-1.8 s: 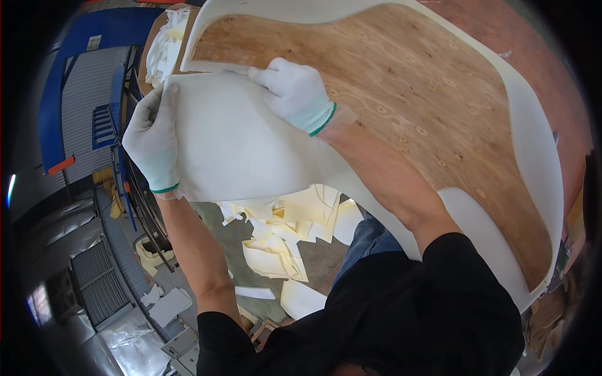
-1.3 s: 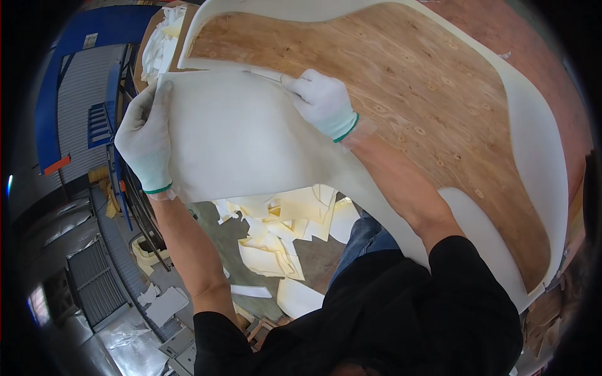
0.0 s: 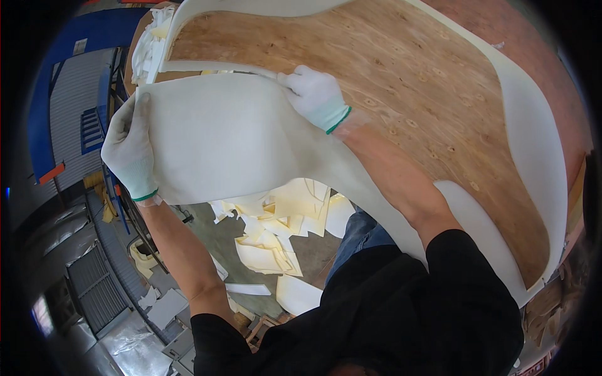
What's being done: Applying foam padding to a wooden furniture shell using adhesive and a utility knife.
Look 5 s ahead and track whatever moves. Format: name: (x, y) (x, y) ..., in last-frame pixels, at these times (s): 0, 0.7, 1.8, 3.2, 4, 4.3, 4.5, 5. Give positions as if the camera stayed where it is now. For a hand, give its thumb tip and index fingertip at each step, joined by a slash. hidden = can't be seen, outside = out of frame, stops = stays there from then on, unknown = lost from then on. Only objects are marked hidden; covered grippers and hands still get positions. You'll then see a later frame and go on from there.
utility knife blade: (271, 76) (290, 85) (315, 105) (296, 195) (346, 125) (329, 131) stops
wide white foam offcut: (221, 139) (220, 143) (216, 140) (200, 169) (204, 162) stops
left hand: (143, 99)/(137, 95) (138, 104)/(134, 97) (139, 103)/(135, 98) (128, 159)/(127, 156) (233, 189)/(221, 190) (323, 143)/(299, 128) (324, 135)/(320, 130) (322, 134)/(319, 133)
right hand: (289, 89)/(280, 79) (306, 97)/(299, 89) (319, 112)/(318, 108) (300, 206)/(303, 205) (357, 143)/(359, 135) (342, 139)/(339, 135) (344, 136)/(340, 131) (340, 139)/(339, 137)

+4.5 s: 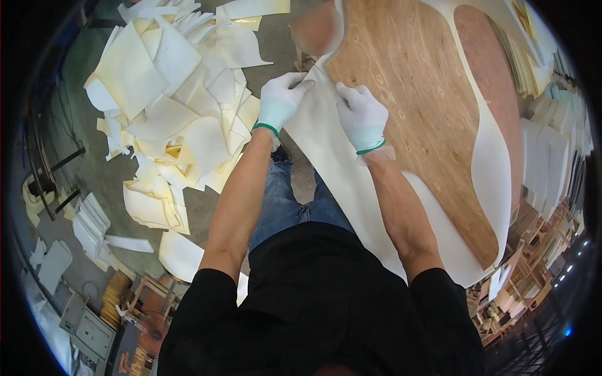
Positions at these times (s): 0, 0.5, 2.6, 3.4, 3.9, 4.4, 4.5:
utility knife blade: (331, 83) (327, 87) (355, 136) (372, 160) (383, 178) (453, 194) (480, 182)
long white foam offcut: (362, 193) (369, 198) (368, 189) (372, 194) (375, 197) (407, 227) (407, 227)
left hand: (312, 84)/(304, 78) (310, 82)/(303, 80) (299, 79)/(294, 77) unknown
right hand: (341, 96)/(340, 89) (331, 96)/(330, 94) (360, 149)/(360, 150) (378, 173)/(377, 174) (389, 193)/(389, 194) (462, 223)/(465, 215) (483, 211)/(485, 203)

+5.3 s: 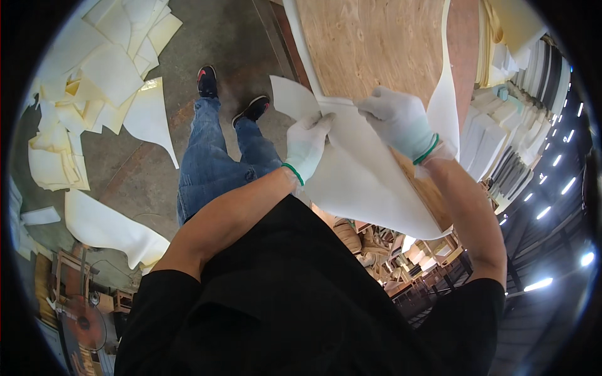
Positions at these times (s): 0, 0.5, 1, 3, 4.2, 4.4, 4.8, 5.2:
utility knife blade: (346, 104) (334, 107) (331, 108) (368, 119) (386, 150) (391, 157) (390, 158) (381, 145)
long white foam offcut: (348, 164) (352, 163) (351, 169) (354, 170) (349, 178) (351, 177) (353, 186) (348, 179)
left hand: (333, 117)/(335, 117) (333, 118)/(335, 120) (333, 119)/(336, 121) (334, 123)/(335, 127) (332, 126)/(334, 130) (332, 126)/(333, 131) (354, 141)/(351, 144) (350, 134)/(347, 136)
right hand: (368, 110)/(361, 107) (362, 110)/(352, 107) (359, 113)/(355, 112) (384, 128)/(378, 124) (395, 159)/(398, 164) (398, 165)/(400, 171) (400, 169)/(399, 172) (391, 162)/(392, 164)

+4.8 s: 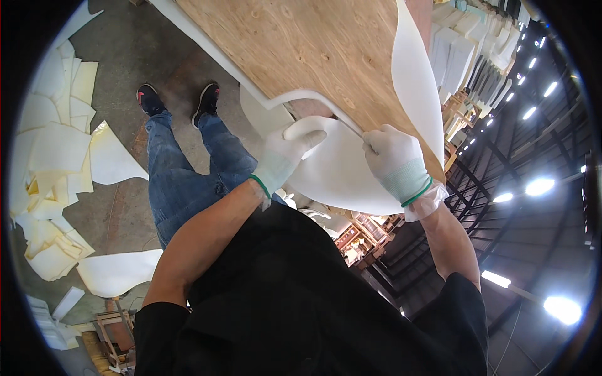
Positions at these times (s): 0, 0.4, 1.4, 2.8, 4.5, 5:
utility knife blade: (357, 134) (345, 121) (384, 162) (373, 230) hidden (270, 198)
long white foam offcut: (327, 167) (321, 160) (319, 171) (179, 60) (64, 145) hidden
left hand: (314, 128)/(313, 127) (308, 120)/(306, 120) (303, 118)/(300, 120) (61, 178)/(60, 161) (78, 139)/(75, 140) unknown
right hand: (371, 145)/(370, 146) (359, 138)/(361, 138) (395, 176)/(398, 179) (370, 231)/(374, 226) (280, 153)/(284, 151) (267, 202)/(267, 202)

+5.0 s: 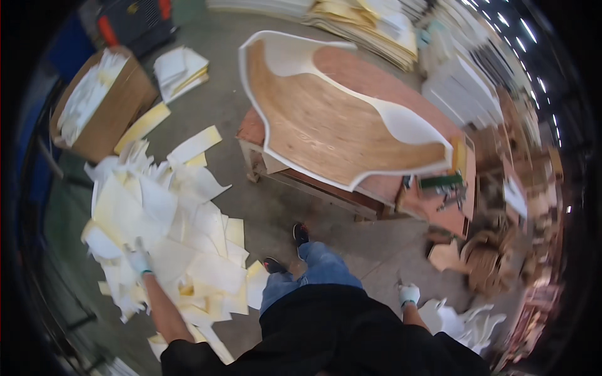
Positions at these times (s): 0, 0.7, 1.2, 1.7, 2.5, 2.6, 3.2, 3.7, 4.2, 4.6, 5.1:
foam-covered curved plywood shell: (329, 127) (329, 127) (317, 120) (327, 127) (327, 127) (323, 124) (319, 111) (312, 108) (309, 134) (313, 121) (343, 106)
utility knife blade: (401, 280) (406, 222) hidden hidden (442, 137) (432, 130) hidden hidden (398, 184) hidden hidden
left hand: (136, 245)/(122, 250) (229, 157)/(220, 158) (201, 77)/(216, 77) (263, 80)/(273, 88) (333, 141)/(340, 155) (351, 165)/(357, 181) (362, 182)/(367, 195) (277, 191)/(282, 187) outside (356, 13)/(357, 22) outside
right hand: (399, 284)/(401, 285) (402, 229)/(400, 227) (420, 170)/(416, 163) (430, 151)/(425, 142) (428, 151)/(427, 144) (420, 145)/(421, 139) (411, 90)/(415, 78) (389, 19)/(387, 20) (391, 192)/(385, 186) (302, 102)/(304, 103) (366, 177)/(364, 176)

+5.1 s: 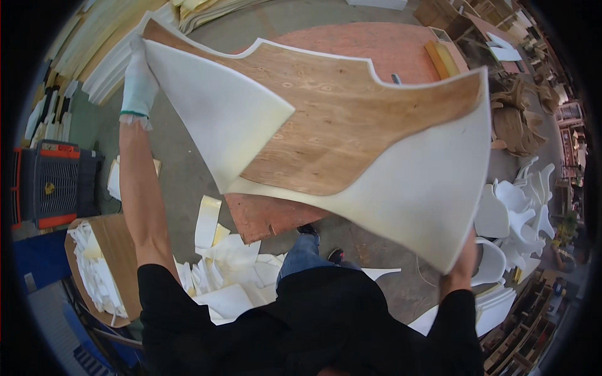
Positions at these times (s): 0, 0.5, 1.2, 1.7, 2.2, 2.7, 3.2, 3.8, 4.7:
foam-covered curved plywood shell: (320, 127) (339, 136) (337, 150) (331, 152) (329, 127) stops
utility knife blade: hidden hidden (523, 66) (252, 58) (168, 87) (168, 89) (165, 91) (160, 99) (163, 110)
left hand: (135, 38)/(155, 38) (186, 126)/(176, 124) (181, 138)/(169, 107) (177, 133)/(152, 107) (150, 99)/(149, 102) (153, 100)/(149, 112) (150, 101)/(149, 111) (145, 109)/(141, 117) (151, 99)/(144, 110)
right hand: (398, 206)/(394, 200) (428, 152)/(419, 148) (516, 89)/(508, 82) (275, 74)/(268, 80) (181, 93)/(181, 98) (177, 94)/(177, 101) (176, 97)/(176, 102) (168, 105)/(170, 110) (168, 114)/(172, 115)

